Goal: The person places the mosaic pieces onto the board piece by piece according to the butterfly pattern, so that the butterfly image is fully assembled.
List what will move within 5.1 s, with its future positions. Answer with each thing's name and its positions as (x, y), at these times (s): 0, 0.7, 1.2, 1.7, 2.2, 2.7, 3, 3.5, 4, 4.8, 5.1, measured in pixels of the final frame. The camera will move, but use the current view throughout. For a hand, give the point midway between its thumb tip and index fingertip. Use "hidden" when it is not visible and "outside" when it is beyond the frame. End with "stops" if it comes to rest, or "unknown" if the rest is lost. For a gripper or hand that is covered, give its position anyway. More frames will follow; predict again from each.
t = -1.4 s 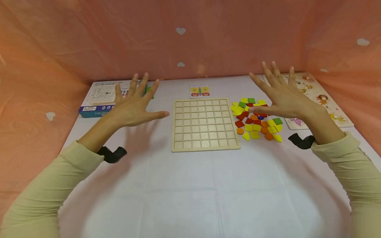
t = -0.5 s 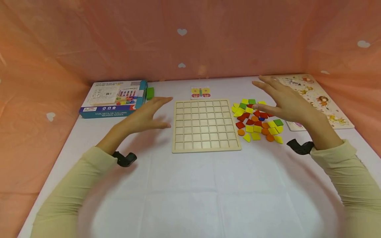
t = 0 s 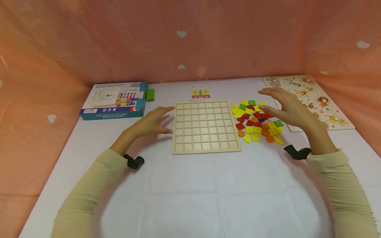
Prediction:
yellow curved mosaic tile: (236, 106) (236, 106) (236, 106) (236, 106) (236, 106) (236, 106) (236, 106) (236, 105) (233, 100) (179, 110) (178, 113)
right hand: (257, 101) (256, 99) (245, 96) (234, 96) (233, 104) (231, 105) (232, 106) (233, 105) (230, 101) (176, 110) (176, 112)

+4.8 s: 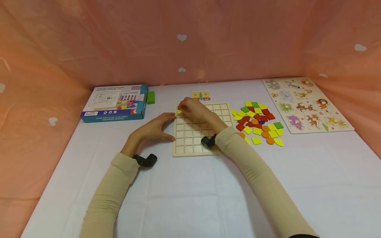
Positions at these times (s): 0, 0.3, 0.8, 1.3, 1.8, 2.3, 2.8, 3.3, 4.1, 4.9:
yellow square mosaic tile: (245, 104) (245, 104) (245, 104) (245, 104) (245, 104) (247, 104) (246, 103) (247, 102) (192, 99) (187, 114)
right hand: (177, 112) (177, 114) (177, 114) (199, 101) (245, 100) (245, 103) (242, 102) (244, 103) (191, 101) (184, 114)

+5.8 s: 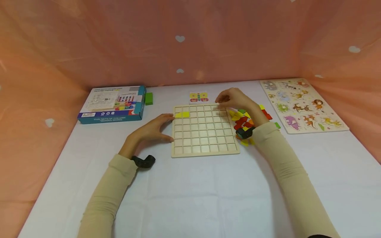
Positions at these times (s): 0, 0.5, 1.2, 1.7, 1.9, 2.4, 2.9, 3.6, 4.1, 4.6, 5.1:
yellow curved mosaic tile: (232, 113) (232, 111) (232, 105) (195, 101) (191, 109) (192, 114) stops
right hand: (214, 106) (229, 111) (229, 105) (194, 103) (189, 111) (189, 115) (189, 115) (239, 108) (250, 121) (249, 121) (248, 116)

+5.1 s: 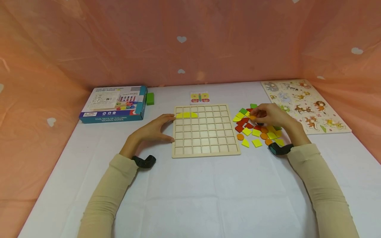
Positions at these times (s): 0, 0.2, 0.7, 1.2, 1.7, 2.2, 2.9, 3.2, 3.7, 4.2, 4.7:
orange round mosaic tile: (252, 118) (244, 106) (201, 108) (201, 114) stops
yellow curved mosaic tile: (236, 119) (236, 119) (236, 119) (236, 119) (236, 119) (236, 119) (237, 115) (238, 115) (237, 114) (237, 113) (230, 102)
right hand: (249, 117) (240, 107) (198, 108) (197, 115) (211, 107) (240, 113) (234, 115) (235, 115) (234, 114) (235, 113) (227, 103)

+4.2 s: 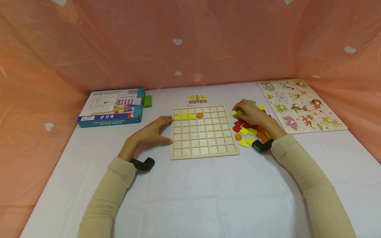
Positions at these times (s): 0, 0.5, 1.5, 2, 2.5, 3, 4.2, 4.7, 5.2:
yellow curved mosaic tile: (235, 113) (227, 102) (208, 114) stops
yellow square mosaic tile: (246, 112) (246, 112) (246, 112) (246, 112) (246, 112) hidden (247, 108) (217, 106) (215, 115)
right hand: (232, 114) (224, 104) (204, 115) (204, 115) (205, 116) (212, 107) (243, 108) (215, 107) (212, 115)

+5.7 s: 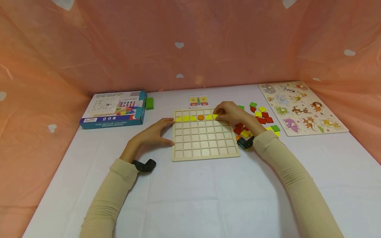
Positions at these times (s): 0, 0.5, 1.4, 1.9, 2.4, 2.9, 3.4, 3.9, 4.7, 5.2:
yellow curved mosaic tile: (277, 134) (277, 134) (277, 134) (277, 134) (277, 134) (276, 134) (263, 115) (224, 113) (222, 116) (223, 116)
right hand: (213, 117) (224, 110) (263, 115) (268, 106) (274, 133) (273, 136) (259, 118) (220, 113) (220, 116) (237, 105)

